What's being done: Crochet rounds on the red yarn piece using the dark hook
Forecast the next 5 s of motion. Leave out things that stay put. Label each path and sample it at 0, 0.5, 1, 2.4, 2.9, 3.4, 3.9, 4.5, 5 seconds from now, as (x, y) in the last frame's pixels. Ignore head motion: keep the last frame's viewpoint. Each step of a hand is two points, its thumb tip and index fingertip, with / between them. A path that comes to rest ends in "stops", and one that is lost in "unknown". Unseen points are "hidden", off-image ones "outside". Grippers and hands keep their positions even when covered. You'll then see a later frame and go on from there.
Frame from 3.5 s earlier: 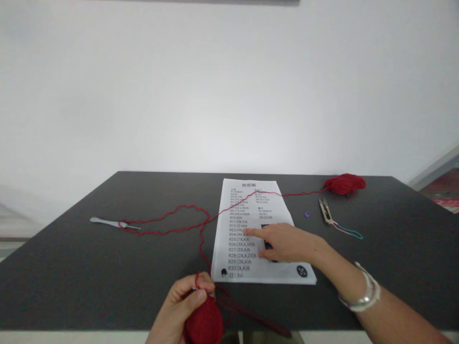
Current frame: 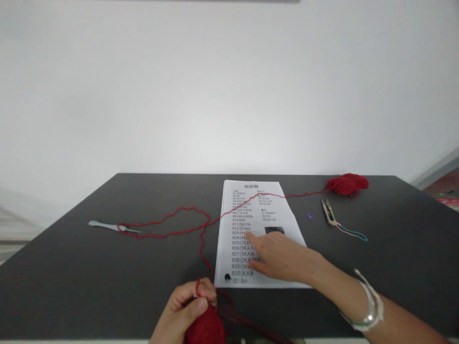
red crocheted yarn piece: hidden (208, 331) (208, 335) outside outside outside outside outside outside
dark-handled crochet hook: hidden (257, 326) (258, 327) outside outside outside outside outside outside
right hand: (250, 263)/(246, 239) (247, 259)/(242, 238) (246, 256)/(239, 235) outside outside outside outside outside outside

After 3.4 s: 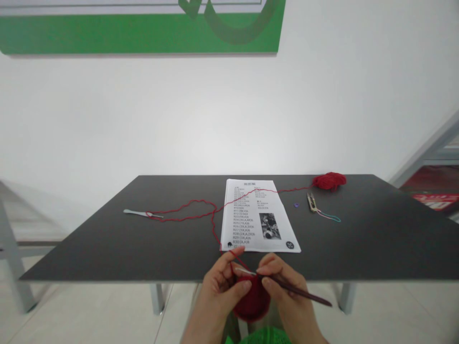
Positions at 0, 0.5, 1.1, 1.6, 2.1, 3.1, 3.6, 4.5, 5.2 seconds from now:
red crocheted yarn piece: (251, 299) (256, 280) (256, 279) (252, 276) (250, 277) (251, 270) (252, 271) (250, 273) (243, 266)
dark-handled crochet hook: (285, 286) (290, 268) (286, 267) (290, 259) (300, 262) (293, 301) (292, 296) (295, 266) (302, 291)
left hand: (251, 279)/(243, 249) (258, 259)/(248, 234) (260, 261)/(247, 233) (257, 257)/(243, 231) (253, 256)/(238, 230) (253, 254)/(239, 230) (253, 256)/(240, 229) (254, 258)/(236, 227) (247, 259)/(249, 238)
right hand: (263, 279)/(261, 280) (269, 262)/(271, 263) (267, 261)/(269, 261) (276, 256)/(278, 258) (277, 255)/(283, 262) (268, 276)/(265, 286) (267, 275)/(263, 281) (275, 260)/(281, 268) (278, 278)/(278, 292)

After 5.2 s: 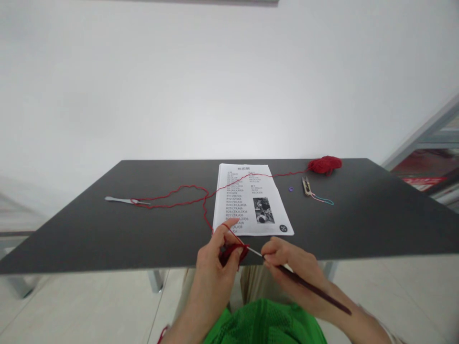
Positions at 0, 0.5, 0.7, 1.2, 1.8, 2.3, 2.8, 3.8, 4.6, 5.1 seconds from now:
red crocheted yarn piece: (234, 253) (235, 254) (233, 253) (243, 260) (241, 261) (243, 262) (233, 263) (243, 261) (247, 251) (245, 246)
dark-handled crochet hook: (296, 278) (299, 281) (283, 285) (272, 243) (278, 242) (282, 274) (298, 244) (291, 237) (291, 280) (286, 274)
left hand: (239, 246)/(241, 224) (236, 246)/(239, 225) (236, 246)/(243, 236) (250, 247)/(244, 216) (251, 242)/(233, 209) (253, 243)/(241, 214) (248, 246)/(243, 214) (253, 241)/(242, 210) (249, 234)/(235, 208) (249, 231)/(232, 200)
right hand: (272, 264)/(272, 280) (269, 260)/(272, 272) (269, 274)/(265, 293) (266, 239)/(272, 243) (264, 237)/(270, 242) (257, 252)/(255, 257) (274, 246)/(282, 246) (274, 235)/(280, 240) (257, 252)/(258, 258) (259, 246)/(256, 252)

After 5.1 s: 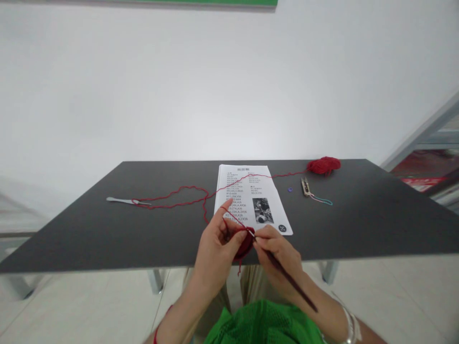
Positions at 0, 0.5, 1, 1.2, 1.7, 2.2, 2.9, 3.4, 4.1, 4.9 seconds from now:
red crocheted yarn piece: (244, 245) (232, 239) (243, 248) (242, 256) (233, 263) (244, 248) (242, 250) (241, 260) (234, 243) (234, 258)
dark-handled crochet hook: (283, 271) (298, 281) (270, 282) (289, 265) (299, 240) (282, 230) (300, 256) (279, 271) (292, 249) (292, 244)
left hand: (247, 230)/(231, 200) (238, 233)/(243, 210) (253, 234)/(240, 204) (252, 235)/(244, 209) (247, 247)/(247, 214) (251, 235)/(239, 203) (247, 234)/(232, 204) (251, 240)/(241, 212) (237, 236)/(236, 210) (243, 241)/(240, 213)
right hand: (257, 244)/(254, 250) (269, 254)/(268, 269) (254, 248)/(250, 251) (260, 247)/(260, 251) (274, 246)/(279, 244) (268, 227)/(273, 230) (267, 241)/(270, 251) (254, 251)/(248, 261) (264, 240)/(269, 246) (267, 243)/(270, 244)

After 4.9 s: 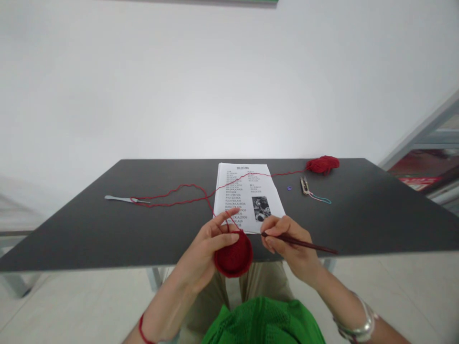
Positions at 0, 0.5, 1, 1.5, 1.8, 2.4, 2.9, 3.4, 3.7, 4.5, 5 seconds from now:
red crocheted yarn piece: (233, 256) (231, 265) (236, 257) (240, 256) (242, 264) (233, 246) (239, 262) (228, 269) (230, 268) (238, 257) (237, 259)
dark-handled crochet hook: (291, 242) (289, 230) (291, 240) (295, 281) (278, 272) (292, 247) (281, 267) (294, 241) (294, 245) (282, 239) (297, 252)
left hand: (242, 238)/(239, 211) (247, 249)/(250, 220) (246, 240)/(237, 209) (245, 235)/(233, 211) (251, 240)/(242, 215) (240, 235)/(237, 209) (249, 241)/(243, 214) (243, 250)/(246, 219) (242, 252)/(246, 218) (248, 241)/(241, 212) (245, 239)/(239, 214)
right hand: (266, 240)/(269, 241) (275, 241)/(278, 237) (269, 239)/(275, 241) (261, 256)/(262, 266) (253, 254)/(246, 263) (262, 240)/(270, 246) (256, 250)/(255, 256) (269, 246)/(274, 248) (270, 252)/(274, 251) (265, 236)/(271, 237) (266, 245)/(272, 251)

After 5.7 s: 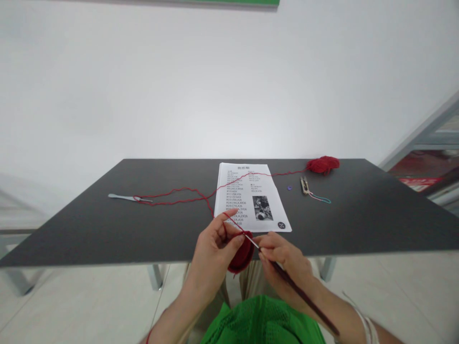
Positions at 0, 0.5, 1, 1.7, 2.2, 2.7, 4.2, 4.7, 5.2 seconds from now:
red crocheted yarn piece: (241, 254) (240, 254) (234, 243) (240, 262) (229, 270) (240, 255) (241, 255) (236, 249) (242, 258)
dark-handled crochet hook: (290, 283) (271, 289) (298, 268) (285, 262) (296, 243) (285, 239) (272, 293) (300, 264) (276, 241)
left hand: (249, 237)/(240, 212) (250, 234)/(240, 211) (240, 238)/(242, 211) (248, 242)/(243, 213) (242, 251)/(247, 220) (251, 243)/(245, 215) (249, 236)/(239, 211) (243, 241)/(244, 213) (249, 242)/(242, 210)
right hand: (261, 254)/(259, 264) (255, 253)/(246, 260) (266, 248)/(269, 262) (259, 249)/(260, 253) (272, 249)/(278, 249) (267, 235)/(272, 238) (257, 256)/(245, 261) (268, 247)/(274, 261) (261, 238)/(266, 244)

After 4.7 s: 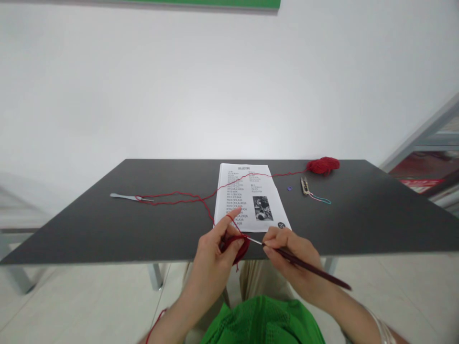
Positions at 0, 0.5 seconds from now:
red crocheted yarn piece: (236, 247) (242, 256)
dark-handled crochet hook: (298, 262) (275, 240)
right hand: (268, 246)/(273, 259) (261, 237)/(266, 242)

